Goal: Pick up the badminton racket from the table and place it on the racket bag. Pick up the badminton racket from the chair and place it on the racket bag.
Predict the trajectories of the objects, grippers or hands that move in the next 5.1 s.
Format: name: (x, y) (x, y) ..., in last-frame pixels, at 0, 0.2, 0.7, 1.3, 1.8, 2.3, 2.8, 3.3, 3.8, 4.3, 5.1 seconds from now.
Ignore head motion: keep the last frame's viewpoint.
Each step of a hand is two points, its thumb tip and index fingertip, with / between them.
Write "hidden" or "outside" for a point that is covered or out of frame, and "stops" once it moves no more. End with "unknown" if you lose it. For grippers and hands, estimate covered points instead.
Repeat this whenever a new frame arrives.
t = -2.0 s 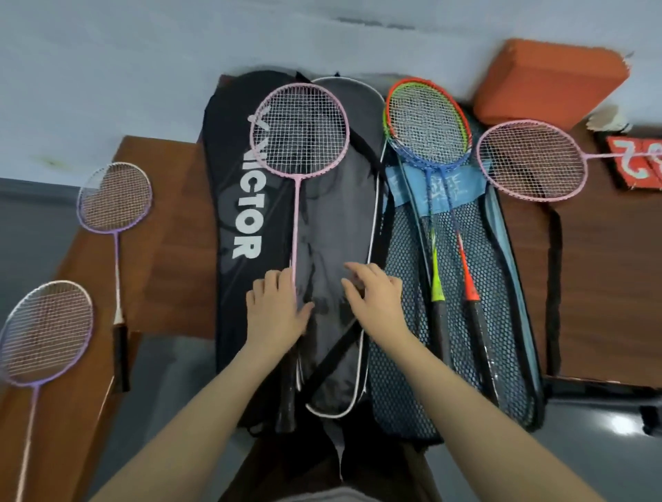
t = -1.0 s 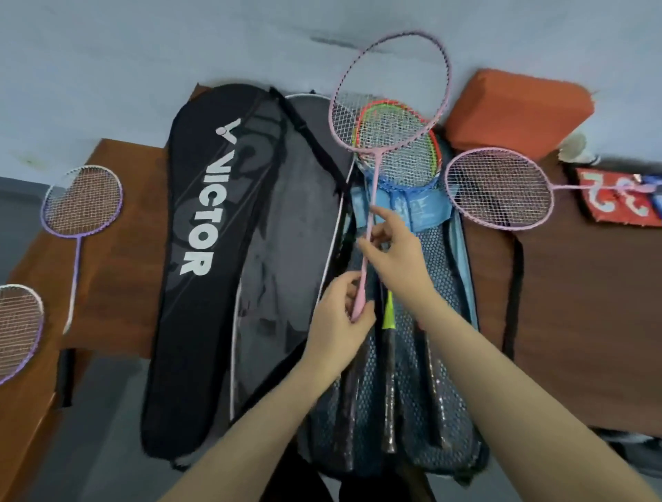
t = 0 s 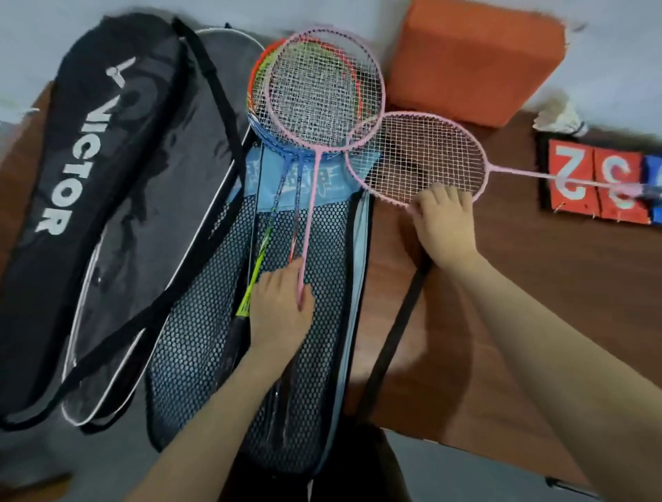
pink badminton racket: (311, 207) (305, 201) (308, 206) (312, 223) stops
pink badminton racket: (533, 174) (515, 213) (480, 317) (480, 312) (507, 309) (349, 248) (327, 225) (319, 226) stops
left hand: (306, 287)/(299, 261) (301, 284)/(293, 262) (304, 266)/(299, 243) (384, 290)/(375, 270) (426, 246)/(405, 219) (291, 194)/(287, 157) (281, 185)/(284, 159) (311, 290)/(319, 269) outside outside outside
right hand: (415, 204)/(424, 206) (380, 222)/(393, 225) (340, 251)/(343, 248) (466, 298)/(461, 283) (499, 296)/(500, 273) (335, 213)/(338, 193) (314, 195)/(325, 177) (396, 325)/(402, 302) outside outside outside

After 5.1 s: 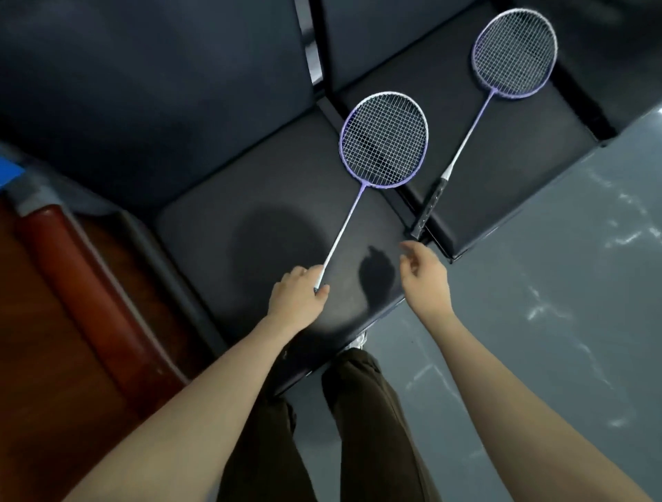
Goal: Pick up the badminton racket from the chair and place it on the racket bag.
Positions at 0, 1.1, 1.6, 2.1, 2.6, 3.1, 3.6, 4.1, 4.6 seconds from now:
purple and white badminton racket: (344, 225) (347, 190) (294, 226) hidden hidden hidden hidden hidden outside
purple and white badminton racket: (473, 126) (480, 114) (489, 80) (278, 269) hidden hidden hidden hidden hidden
left hand: (326, 283)/(320, 264) (339, 239)/(336, 221) (276, 354)/(277, 310) unknown
right hand: (405, 257)/(402, 244) (432, 212)/(453, 189) (400, 338)/(443, 288) outside unknown

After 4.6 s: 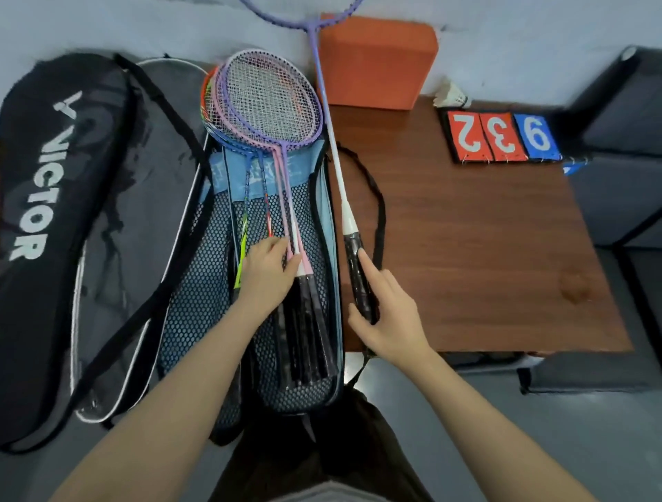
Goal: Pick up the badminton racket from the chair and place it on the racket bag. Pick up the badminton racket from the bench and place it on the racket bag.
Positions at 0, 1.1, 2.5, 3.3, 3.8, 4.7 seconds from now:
purple and white badminton racket: (329, 119) (299, 206) hidden hidden hidden (306, 225)
left hand: (298, 255)/(285, 246) (229, 315)/(228, 291) outside outside outside outside
right hand: (350, 301)/(361, 244) (302, 307)/(294, 280) outside outside outside outside

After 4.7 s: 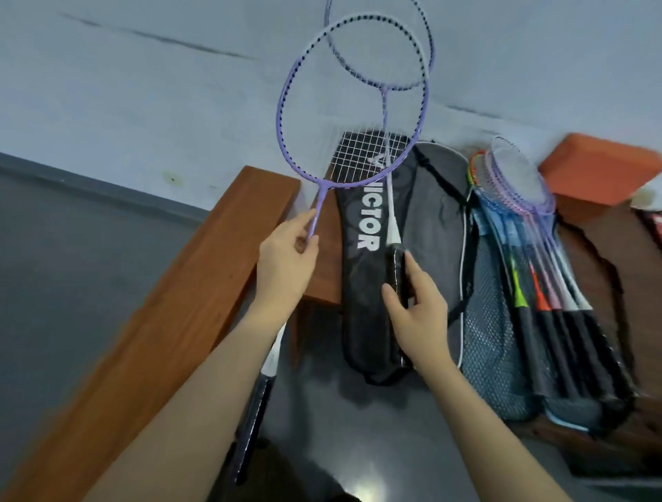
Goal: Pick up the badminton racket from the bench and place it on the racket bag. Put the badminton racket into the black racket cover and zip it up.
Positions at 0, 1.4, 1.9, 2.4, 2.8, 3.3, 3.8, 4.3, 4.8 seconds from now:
purple and white badminton racket: (305, 254) (578, 246) (577, 251) stops
purple and white badminton racket: (387, 150) (577, 246) (567, 252) (570, 254) (579, 250) stops
black Victor racket cover: (372, 248) (372, 248) (372, 248) (372, 248) (372, 248) (372, 248) (374, 243) (389, 223) (419, 217)
left hand: (313, 236)/(315, 209) (591, 240)/(582, 222) (590, 262)/(572, 238) (581, 272)/(572, 254) (479, 266)/(468, 255) (412, 281)/(388, 257) (390, 255)/(392, 241) (384, 248)/(386, 223) (404, 200)/(404, 170)
right hand: (384, 287)/(406, 251) (641, 328)/(643, 302) (627, 319)/(619, 302) (613, 307)/(612, 295) (537, 270)/(530, 263) (414, 255)/(411, 245) (407, 251)/(411, 238) (402, 218)/(408, 194) (436, 217)/(435, 194)

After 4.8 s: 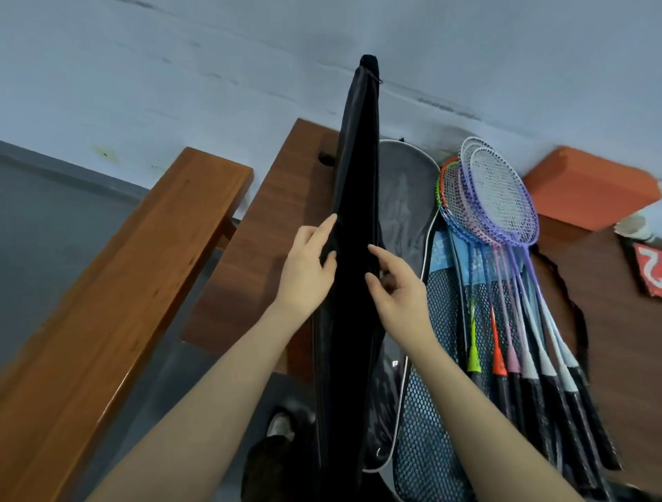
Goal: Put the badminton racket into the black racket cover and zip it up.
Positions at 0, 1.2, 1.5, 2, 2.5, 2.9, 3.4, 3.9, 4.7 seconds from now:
purple and white badminton racket: (540, 300) (540, 300) (539, 297) (551, 294) (537, 286) (552, 289) (592, 330) (599, 352) (525, 300)
purple and white badminton racket: (545, 300) (545, 300) (543, 298) (559, 291) (540, 286) (556, 287) (597, 328) (603, 351) (529, 301)
black Victor racket cover: (352, 269) (471, 286) (471, 280) (471, 282) (468, 281) (469, 280) (476, 288) (499, 294) (503, 302)
left hand: (332, 249)/(333, 209) (482, 276)/(491, 253) (469, 271)/(476, 248) (474, 274)/(481, 251) (478, 277)/(486, 256) (478, 274)/(486, 253) (490, 270)/(493, 249) (524, 261)/(522, 238) (510, 287)/(519, 262)
right hand: (370, 275)/(371, 244) (549, 303)/(548, 293) (541, 300)/(541, 293) (560, 294)/(556, 280) (539, 290)/(536, 276) (555, 293)/(554, 275) (596, 342)/(599, 319) (603, 384)/(603, 354) (528, 309)/(527, 295)

